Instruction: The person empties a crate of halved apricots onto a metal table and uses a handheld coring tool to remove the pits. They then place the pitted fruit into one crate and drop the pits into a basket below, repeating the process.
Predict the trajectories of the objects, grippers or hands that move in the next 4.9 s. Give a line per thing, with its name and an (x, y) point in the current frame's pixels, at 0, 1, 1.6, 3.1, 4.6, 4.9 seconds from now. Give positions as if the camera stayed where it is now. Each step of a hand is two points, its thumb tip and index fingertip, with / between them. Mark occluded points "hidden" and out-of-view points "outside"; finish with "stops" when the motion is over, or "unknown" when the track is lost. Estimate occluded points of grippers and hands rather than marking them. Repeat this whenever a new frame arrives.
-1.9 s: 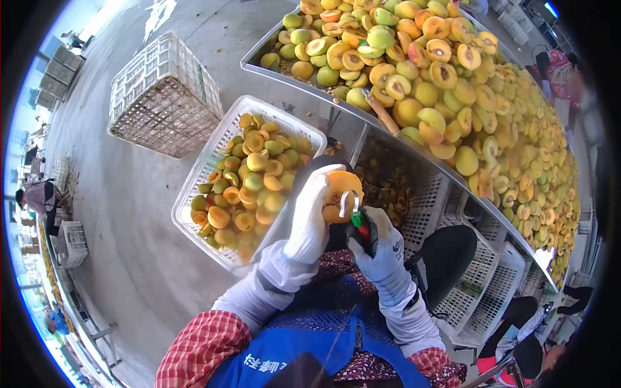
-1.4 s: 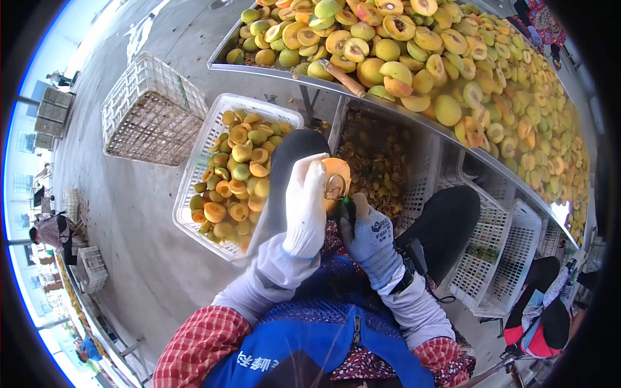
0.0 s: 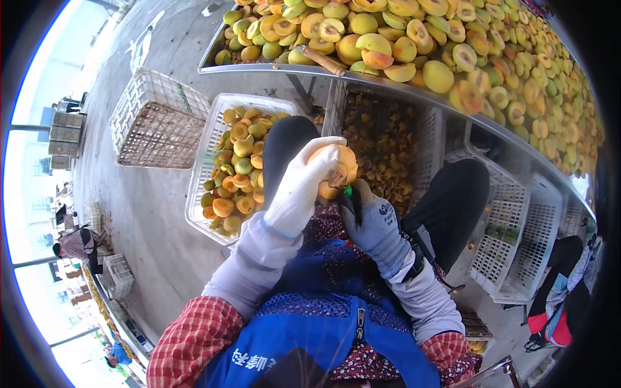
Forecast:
red-handled coring tool: (348, 192) (361, 217) (382, 191) (239, 60) stops
wooden-handled coring tool: (323, 61) (323, 61) (323, 61) (358, 134) (378, 188) (379, 192)
orange apricot half: (337, 169) (363, 176) (316, 164) hidden hidden hidden
yellow apricot half: hidden hidden hidden hidden (368, 169) (357, 174)
left hand: (333, 152)/(341, 145) (362, 160)/(373, 154) (289, 147)/(309, 139) (284, 83)/(282, 76) (371, 166)/(372, 151) (342, 158)/(353, 149)
right hand: (342, 205)/(349, 191) (370, 199)/(351, 225) (387, 176)/(365, 187) (346, 138)/(349, 135) (368, 196)/(384, 176) (377, 212)/(391, 186)

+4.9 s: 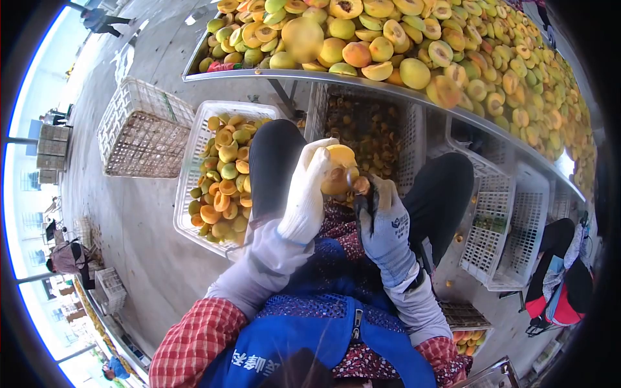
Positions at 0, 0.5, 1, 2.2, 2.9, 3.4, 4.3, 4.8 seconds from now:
wooden-handled coring tool: (361, 184) (359, 194) (358, 201) (371, 199) (370, 207) (362, 209) (362, 219) (362, 226)
yellow apricot half: (339, 168) (345, 174) (352, 173) (362, 181) (366, 184) (364, 190) (366, 200) (369, 201)
left hand: (324, 153)/(334, 145) (338, 163)/(344, 152) (351, 163)/(352, 156) (360, 165)/(365, 156) (372, 175)/(372, 167) (373, 184)/(373, 178) (371, 197)/(374, 184) (370, 184)/(377, 184)
right hand: (361, 203)/(372, 177) (350, 210)/(365, 187) (349, 217)/(362, 196) (361, 218)/(379, 197) (361, 227)/(372, 198) (352, 228)/(355, 211) (360, 224)/(351, 222) (374, 218)/(361, 244)

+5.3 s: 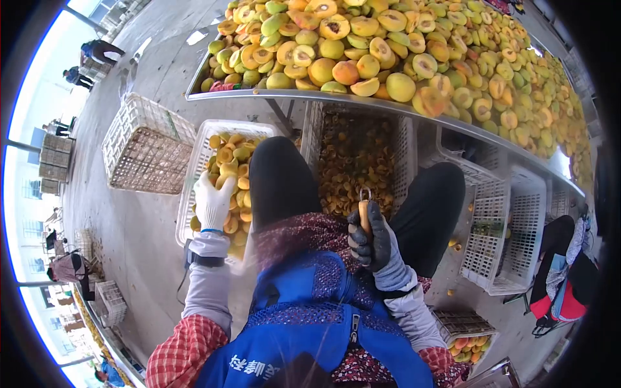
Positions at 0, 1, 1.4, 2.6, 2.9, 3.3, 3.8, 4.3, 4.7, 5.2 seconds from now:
wooden-handled coring tool: (365, 213) (396, 148) (357, 179) (360, 201) (334, 213) (364, 199) (379, 192) (381, 190) (387, 191) (413, 197)
yellow-orange apricot half: hidden (373, 147) (346, 161) (314, 187) hidden hidden hidden hidden hidden hidden
left hand: (225, 179)/(209, 174) (369, 160)/(365, 113) (335, 143)/(347, 141) (299, 167)/(315, 174) (259, 154)/(253, 151) (347, 170)/(338, 171) (355, 149)/(344, 146) (348, 150)/(341, 147) (369, 149)/(364, 146) (440, 120)/(446, 95)
right hand: (376, 205)/(353, 221) (390, 144)/(374, 149) (350, 194)/(359, 180) (371, 193)/(357, 207) (339, 212)/(327, 227) (369, 204)/(354, 203) (382, 192)/(369, 194) (385, 190)/(374, 190) (392, 185)/(375, 192) (422, 190)/(400, 197)

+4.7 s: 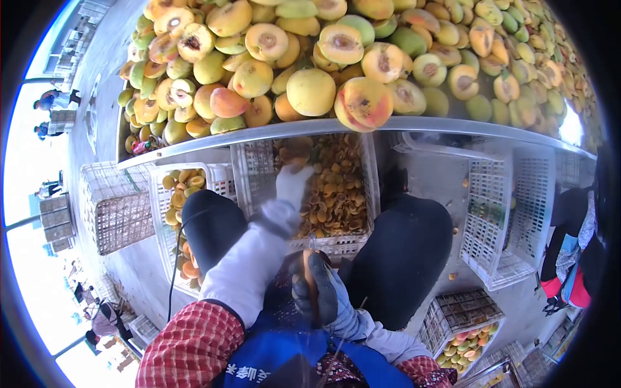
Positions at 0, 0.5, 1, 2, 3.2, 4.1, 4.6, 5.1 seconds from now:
red-handled coring tool: (144, 146) (144, 146) (144, 146) (144, 146) (129, 157) (167, 284) (222, 283) (244, 284)
wooden-handled coring tool: (310, 264) (338, 269) (359, 263) (210, 230) hidden hidden (174, 130) (174, 130)
large red-blushed apricot half: (364, 103) (348, 142) (321, 202) (161, 268) (149, 248) (162, 252) (177, 269) (182, 277)
left hand: (309, 167)/(304, 163) (383, 137)/(389, 91) (315, 265)/(312, 160) (137, 297)/(143, 248) (125, 260)/(139, 238) (132, 266)/(148, 253) (141, 284)/(156, 260) (150, 304)/(156, 258)
right hand: (316, 256)/(296, 267) (348, 276)/(324, 277) (370, 269)/(347, 266) (180, 258)/(186, 256) (125, 174)/(128, 156) (173, 317)/(151, 297) (203, 286)/(206, 279) (220, 292)/(223, 275)

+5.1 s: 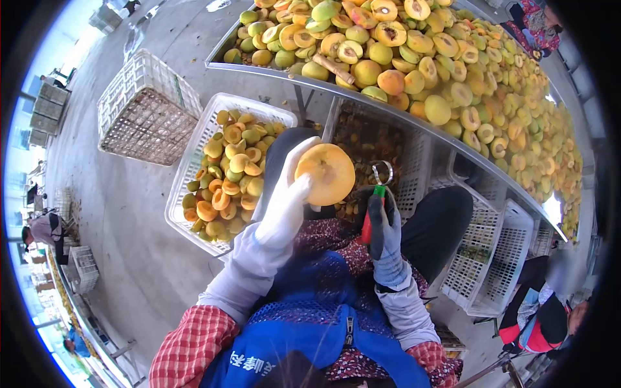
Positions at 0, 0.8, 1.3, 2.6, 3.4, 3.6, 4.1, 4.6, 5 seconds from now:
red-handled coring tool: (375, 205) (361, 209) (343, 216) (360, 217) (360, 219) (370, 217) (363, 220) (364, 220) (369, 216)
large red-blushed apricot half: (325, 175) (327, 194) (326, 200) (339, 199) (342, 197) (347, 197) (349, 196) (349, 197) (356, 193)
left hand: (307, 175)/(312, 142) (313, 181)/(333, 172) (322, 186)/(334, 177) (335, 194)/(338, 180) (346, 191)/(343, 185) (350, 192)/(343, 178) (359, 196)/(351, 181) (356, 192)/(351, 186) (362, 193)/(358, 180)
right hand: (376, 196)/(364, 189) (362, 221)/(369, 195) (343, 228)/(353, 211) (346, 229)/(355, 207) (342, 229)/(348, 219) (350, 226)/(358, 208) (343, 232)/(349, 215) (344, 231)/(348, 216) (351, 225)/(346, 216)

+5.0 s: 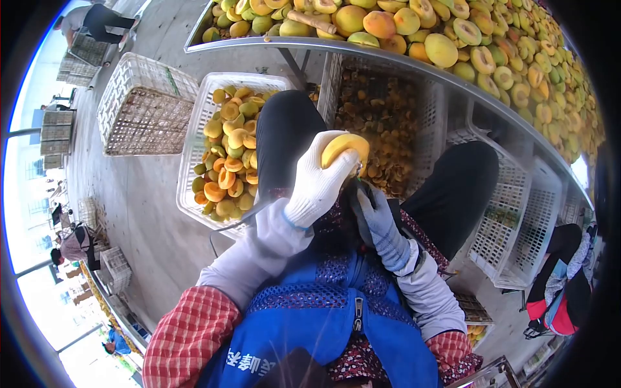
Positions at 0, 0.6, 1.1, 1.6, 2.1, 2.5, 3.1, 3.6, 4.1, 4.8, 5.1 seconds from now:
red-handled coring tool: (358, 181) (358, 208) (358, 194) (359, 212) (363, 214) (354, 197) (355, 198) (368, 213) (352, 216) stops
large red-blushed apricot half: (346, 154) (349, 158) (350, 161) (357, 162) (357, 167) (353, 177) (358, 174) (372, 174) (346, 169) (352, 180) (346, 181)
left hand: (353, 154)/(348, 139) (357, 162)/(351, 136) (357, 167)/(358, 143) (366, 169)/(369, 148) (365, 166)/(368, 148) (367, 164)/(368, 166) (370, 164)/(371, 160) (369, 153)/(379, 153) (348, 166)/(353, 145) (349, 177)/(365, 154) (342, 178)/(357, 154)
right hand: (349, 192)/(344, 181) (361, 180)/(347, 205) (354, 189)/(346, 189) (359, 191)/(351, 211) (365, 189)/(354, 215) (351, 197)/(341, 203) (365, 186)/(355, 202) (373, 188)/(360, 217) (354, 188)/(340, 216) (359, 199)/(349, 227) (355, 202)/(347, 231)

